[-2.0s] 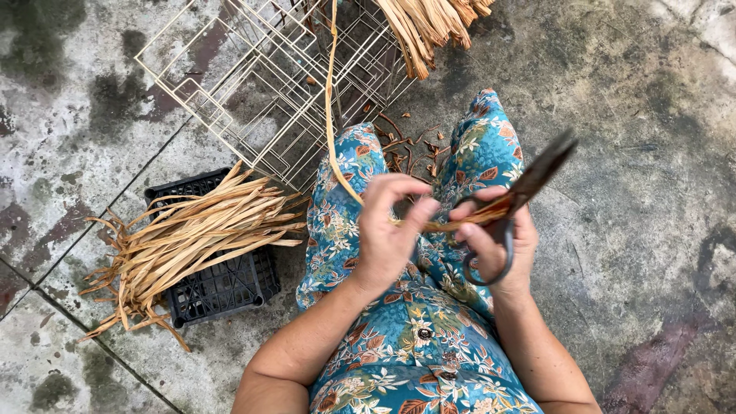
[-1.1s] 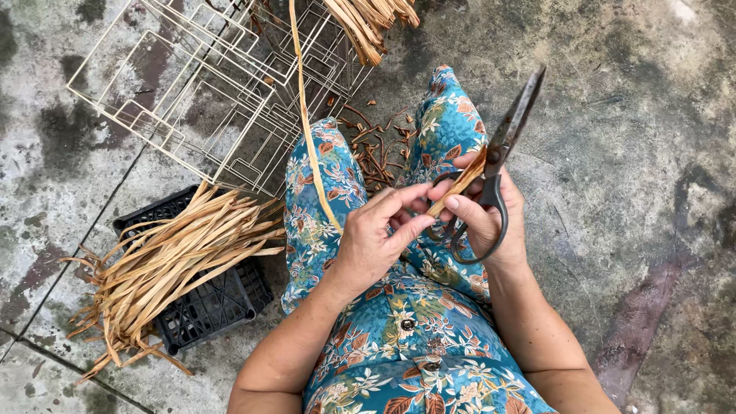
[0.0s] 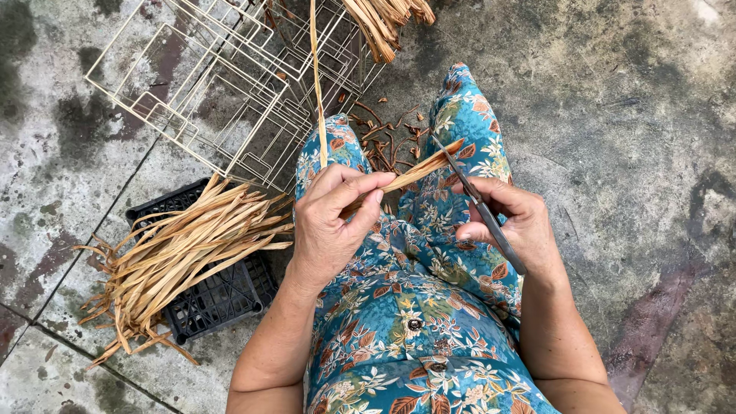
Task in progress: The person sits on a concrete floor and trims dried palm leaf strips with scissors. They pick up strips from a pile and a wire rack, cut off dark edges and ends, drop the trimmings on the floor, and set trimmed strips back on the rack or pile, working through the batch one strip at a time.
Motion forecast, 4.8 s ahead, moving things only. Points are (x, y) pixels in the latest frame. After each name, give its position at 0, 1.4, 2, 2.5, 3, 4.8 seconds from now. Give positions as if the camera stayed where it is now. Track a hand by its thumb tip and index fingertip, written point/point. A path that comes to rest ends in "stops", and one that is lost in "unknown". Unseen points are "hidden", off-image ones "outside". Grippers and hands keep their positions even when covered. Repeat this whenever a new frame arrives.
large dark metal scissors: (474, 195) (483, 169) (550, 155) (495, 209) (466, 165) (514, 121)
long pale dried leaf strip: (323, 155) (376, 159) (367, 170) (339, 205) (347, 266) hidden
left hand: (379, 191)/(387, 172) (441, 183)/(442, 166) (352, 113)/(328, 109) (342, 103)/(358, 88) (371, 202)/(391, 192) unknown
right hand: (454, 238)/(459, 189) (449, 205)/(462, 166) (511, 205)/(508, 163) (485, 239)/(465, 191) (477, 192)/(447, 168) (508, 128)/(496, 122)

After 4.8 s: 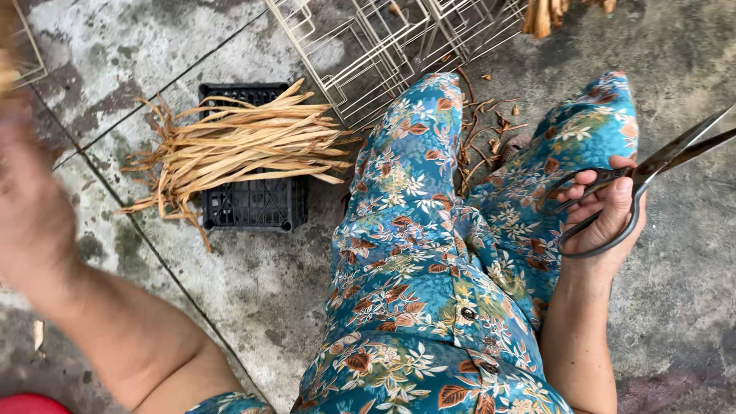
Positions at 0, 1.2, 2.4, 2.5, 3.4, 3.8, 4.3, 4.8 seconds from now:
large dark metal scissors: (639, 175) (591, 143) (580, 158) (584, 171) (565, 214) (554, 207) (584, 200) outside
dried leaf strip with thick end and reddish tip: hidden outside (476, 109) (476, 139) (515, 227) (514, 231) (514, 233) (508, 235)
right hand: (630, 181)/(616, 167) (575, 148)/(568, 130) (558, 170)/(563, 144) (550, 190)/(569, 153) (509, 246)/(570, 180) (507, 241)/(551, 187) (531, 220)/(572, 184) (709, 259)/outside

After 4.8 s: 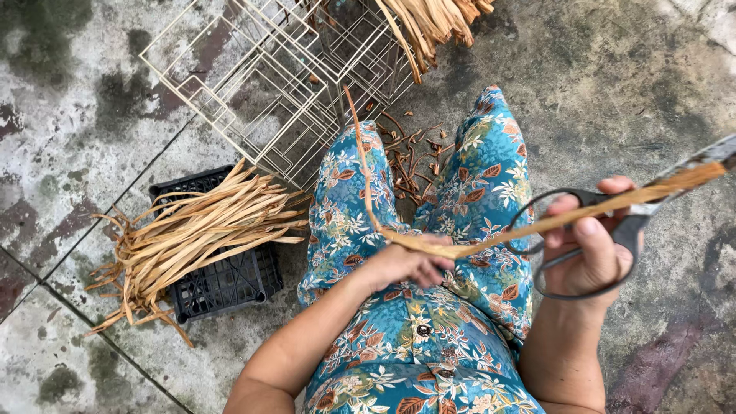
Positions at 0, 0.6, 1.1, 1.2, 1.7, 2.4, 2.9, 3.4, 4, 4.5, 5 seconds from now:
large dark metal scissors: (638, 210) (613, 184) (558, 218) (531, 214) (521, 209) (514, 199) (520, 181) (477, 166) (453, 151) (459, 146) (470, 128)
dried leaf strip with thick end and reddish tip: (443, 250) (428, 225) (399, 237) (410, 231) (420, 243) (413, 213) (306, 192) (31, 249) hidden hidden hidden
thin tan dried leaf strip: hidden hidden hidden hidden hidden hidden hidden hidden (359, 4) outside (384, 133)
left hand: (442, 243)/(449, 246) (342, 165)/(353, 144) (395, 192)/(405, 172) (407, 200)/(418, 178) (420, 202)/(432, 182) (399, 201)/(394, 171) (319, 203)/(323, 185) (114, 220)/(94, 195) (359, 77)/(368, 65) (387, 47)/(387, 40) (398, 118)/(404, 113)
right hand: (583, 223)/(602, 195) (575, 203)/(606, 177) (532, 249)/(562, 192) (513, 256)/(535, 197) (510, 248)/(516, 208) (502, 223)/(518, 192) (499, 200)/(508, 175) (460, 197)/(466, 173) (440, 162)/(441, 151) (446, 158)/(446, 147) (446, 165)/(463, 112)

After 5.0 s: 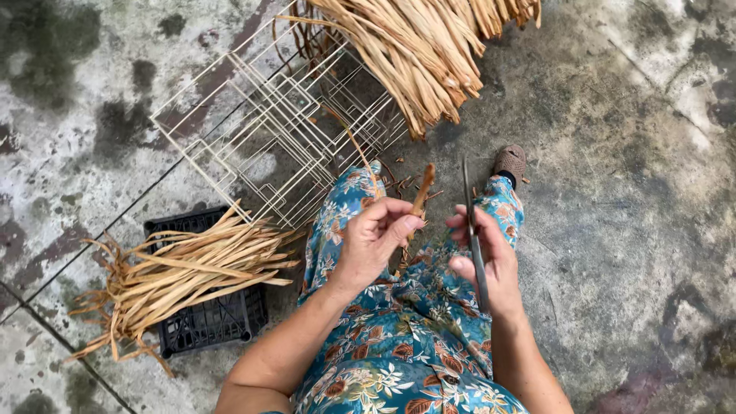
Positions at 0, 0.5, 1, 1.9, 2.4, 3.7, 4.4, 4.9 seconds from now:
large dark metal scissors: (471, 228) (434, 228) (439, 223) (438, 206) (382, 283) (471, 228) (455, 230) (484, 213)
thin tan dried leaf strip: (400, 236) (378, 263) (312, 217) (373, 236) (375, 310) (384, 219) (373, 219) (141, 237)
left hand: (411, 218)/(416, 211) (404, 221)/(404, 201) (390, 217)/(389, 207) (254, 207)/(275, 201) (363, 208)/(380, 208) (395, 221)/(403, 215) (385, 219)/(393, 211) (16, 242)/(40, 223)
right hand: (450, 259)/(465, 210) (412, 264)/(431, 211) (426, 270)/(439, 209) (425, 229)/(434, 196) (392, 285)/(383, 258) (453, 259)/(457, 237) (440, 258)/(442, 237) (471, 222)/(466, 218)

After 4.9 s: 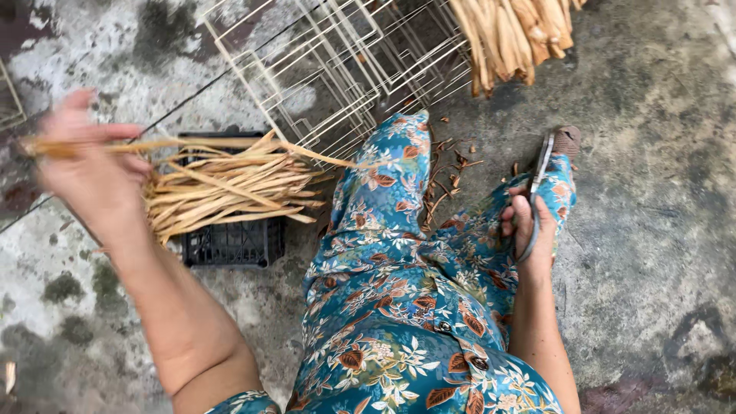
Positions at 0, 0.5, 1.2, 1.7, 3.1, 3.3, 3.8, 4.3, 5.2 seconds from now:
large dark metal scissors: (534, 190) (539, 188) (547, 191) (543, 189) (535, 236) (534, 231) (541, 213) (595, 243) (530, 214)
thin tan dried leaf strip: (190, 143) (140, 169) hidden hidden hidden hidden hidden hidden hidden
greenish-brown dried leaf strip: hidden hidden hidden outside (482, 152) (479, 160) (471, 169) (446, 242) (405, 216)
left hand: (77, 120)/(99, 106) (180, 174)/(154, 144) (484, 54)/(493, 41) (480, 45)/(481, 31) (525, 192)/(529, 178) (529, 198)/(529, 189) (534, 209)/(538, 193) (439, 132)/(421, 124) (465, 123)/(483, 121)
right hand: (517, 196)/(512, 191) (528, 193)/(522, 188) (536, 199)/(528, 186) (535, 196)/(527, 183) (494, 260)/(537, 199) (492, 261)/(533, 202) (492, 238)/(524, 198) (543, 272)/(558, 231) (512, 241)/(517, 201)

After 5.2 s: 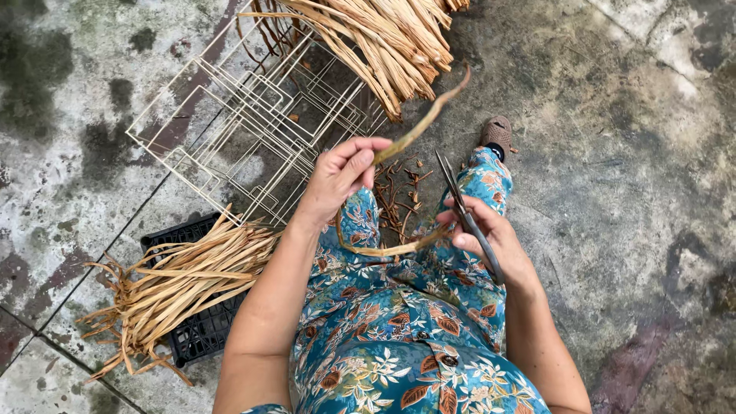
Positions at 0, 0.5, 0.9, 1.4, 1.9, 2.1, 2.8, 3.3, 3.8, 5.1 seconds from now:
large dark metal scissors: (461, 209) (466, 201) (404, 235) (395, 226) (379, 267) (374, 277) (436, 189) (421, 202) (442, 186) (423, 229)
greenish-brown dried leaf strip: (351, 248) (352, 251) (325, 253) (324, 265) (331, 292) (332, 294) outside (319, 223) (368, 238) (382, 254)
left hand: (371, 151)/(388, 144) (362, 184)/(379, 178) (260, 182)/(258, 165) (256, 226)/(244, 208) (377, 181)/(386, 177) (371, 183)/(381, 174) outside (310, 226)/(336, 225) (387, 236)/(382, 215) (391, 213)/(397, 202)
right hand: (453, 239)/(449, 201) (451, 223)/(450, 202) (395, 251)/(398, 224) (386, 244)/(387, 219) (375, 294)/(363, 253) (373, 302)/(360, 261) (420, 212)/(422, 184) (394, 231)/(406, 187) (399, 215)/(418, 177) (401, 262)/(415, 213)

